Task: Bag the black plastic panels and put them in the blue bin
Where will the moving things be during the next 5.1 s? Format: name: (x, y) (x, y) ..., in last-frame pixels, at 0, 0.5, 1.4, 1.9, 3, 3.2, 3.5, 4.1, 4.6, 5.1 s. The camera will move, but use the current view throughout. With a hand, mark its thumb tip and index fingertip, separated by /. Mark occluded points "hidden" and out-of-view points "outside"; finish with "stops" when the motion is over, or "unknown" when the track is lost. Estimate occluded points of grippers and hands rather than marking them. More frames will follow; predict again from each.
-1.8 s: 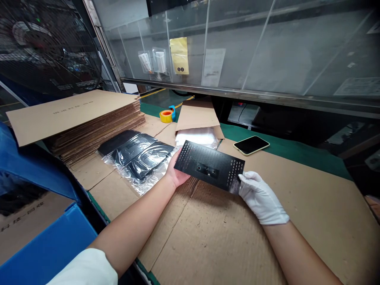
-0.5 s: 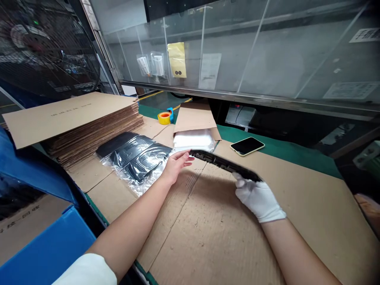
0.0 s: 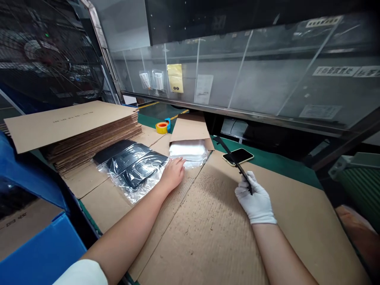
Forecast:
black perforated plastic panel: (234, 162) (249, 162) (244, 166) (243, 166) (208, 178) (209, 174) (210, 169) (204, 174) (204, 172) (199, 170)
clear plastic bag: hidden (191, 149) (192, 148) (191, 147) (190, 157) (188, 158) (185, 161) (187, 161) (185, 157) (192, 161)
left hand: (183, 168)/(188, 161) (178, 157)/(180, 158) (183, 148)/(181, 149) (178, 144)/(182, 145) (183, 160)/(188, 157) (183, 161)/(187, 157) (186, 163)/(191, 161) (192, 172)/(199, 170) (196, 176)/(203, 178) (188, 161)/(194, 157)
right hand: (247, 179)/(250, 174) (249, 178)/(252, 173) (246, 178)/(250, 170) (246, 177)/(248, 169) (230, 180)/(231, 171) (232, 179)/(233, 171) (234, 178)/(237, 171) (226, 182)/(222, 175) (228, 181)/(223, 173) (218, 183)/(219, 176)

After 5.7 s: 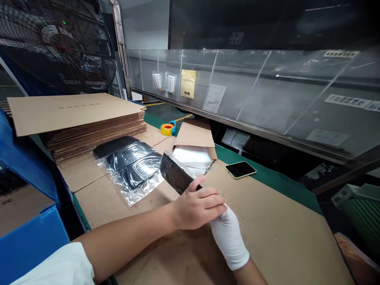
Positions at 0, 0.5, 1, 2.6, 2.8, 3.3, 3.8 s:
black perforated plastic panel: (181, 180) (222, 168) hidden (208, 189) (202, 188) (209, 189) (209, 189)
clear plastic bag: (181, 178) (225, 166) (219, 175) (214, 189) (207, 188) (214, 194) (214, 194)
left hand: (217, 205)/(224, 207) (205, 177)/(204, 176) (209, 185)/(203, 193) (175, 122)/(181, 124) (170, 119)/(177, 122) (153, 112)/(158, 113) (150, 109)/(152, 112)
right hand: (208, 198)/(206, 193) (232, 192)/(231, 183) unknown

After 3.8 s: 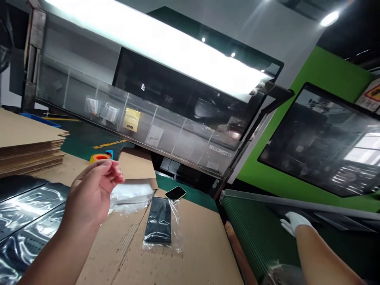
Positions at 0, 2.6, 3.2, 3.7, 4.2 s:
black perforated plastic panel: (294, 215) (149, 241) (149, 233) (150, 239) (149, 239)
left hand: (112, 162)/(113, 164) (156, 198)/(143, 183) (155, 199)/(143, 184) (157, 198)/(145, 184) (152, 198)/(142, 180)

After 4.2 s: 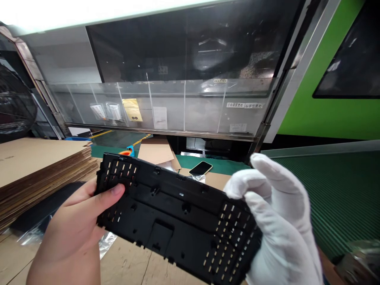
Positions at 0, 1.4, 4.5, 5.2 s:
black perforated plastic panel: (177, 217) (170, 210) (171, 193) (187, 167)
left hand: (129, 190)/(129, 170) (127, 187)/(124, 171) (127, 177)/(127, 166) (127, 164)/(124, 145)
right hand: (249, 193)/(250, 163) (231, 182)/(231, 197) (237, 169)/(229, 187) (225, 169)/(227, 158)

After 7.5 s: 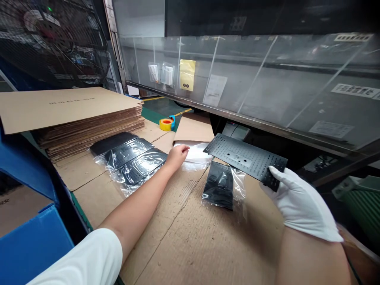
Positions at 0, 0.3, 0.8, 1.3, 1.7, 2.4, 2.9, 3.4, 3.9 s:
black perforated plastic panel: (245, 159) (244, 159) (232, 174) (217, 169) (219, 166) (217, 166) (208, 164) (203, 171) (213, 169)
clear plastic bag: (194, 154) (194, 154) (196, 158) (196, 155) (196, 159) (200, 156) (211, 166) (205, 169) (213, 162)
left hand: (187, 151)/(189, 150) (188, 152)/(189, 152) (191, 154)/(190, 158) (189, 157)/(193, 154) (188, 157)/(195, 154) (197, 163)/(208, 159) (222, 201)/(240, 203) (207, 153)/(207, 149) (208, 146)/(203, 150)
right hand: (271, 167)/(287, 176) (271, 167)/(283, 175) (252, 182)/(258, 173) (238, 175)/(241, 172) (237, 175)/(240, 173) (229, 176)/(231, 170) (223, 175)/(226, 175) (225, 177)/(220, 163) (267, 172)/(260, 151)

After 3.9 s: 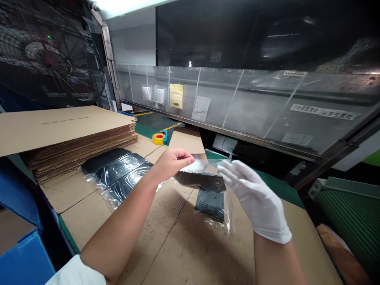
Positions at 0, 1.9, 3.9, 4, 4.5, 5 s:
black perforated plastic panel: (200, 180) (207, 194) (215, 197) stops
clear plastic bag: (200, 174) (205, 193) (221, 203) stops
left hand: (195, 160)/(191, 163) (113, 117)/(116, 115) (208, 217)/(196, 220) (202, 201)/(199, 202) (199, 215)/(206, 195) (182, 180)/(195, 191)
right hand: (241, 180)/(235, 162) (225, 210)/(231, 210) unknown

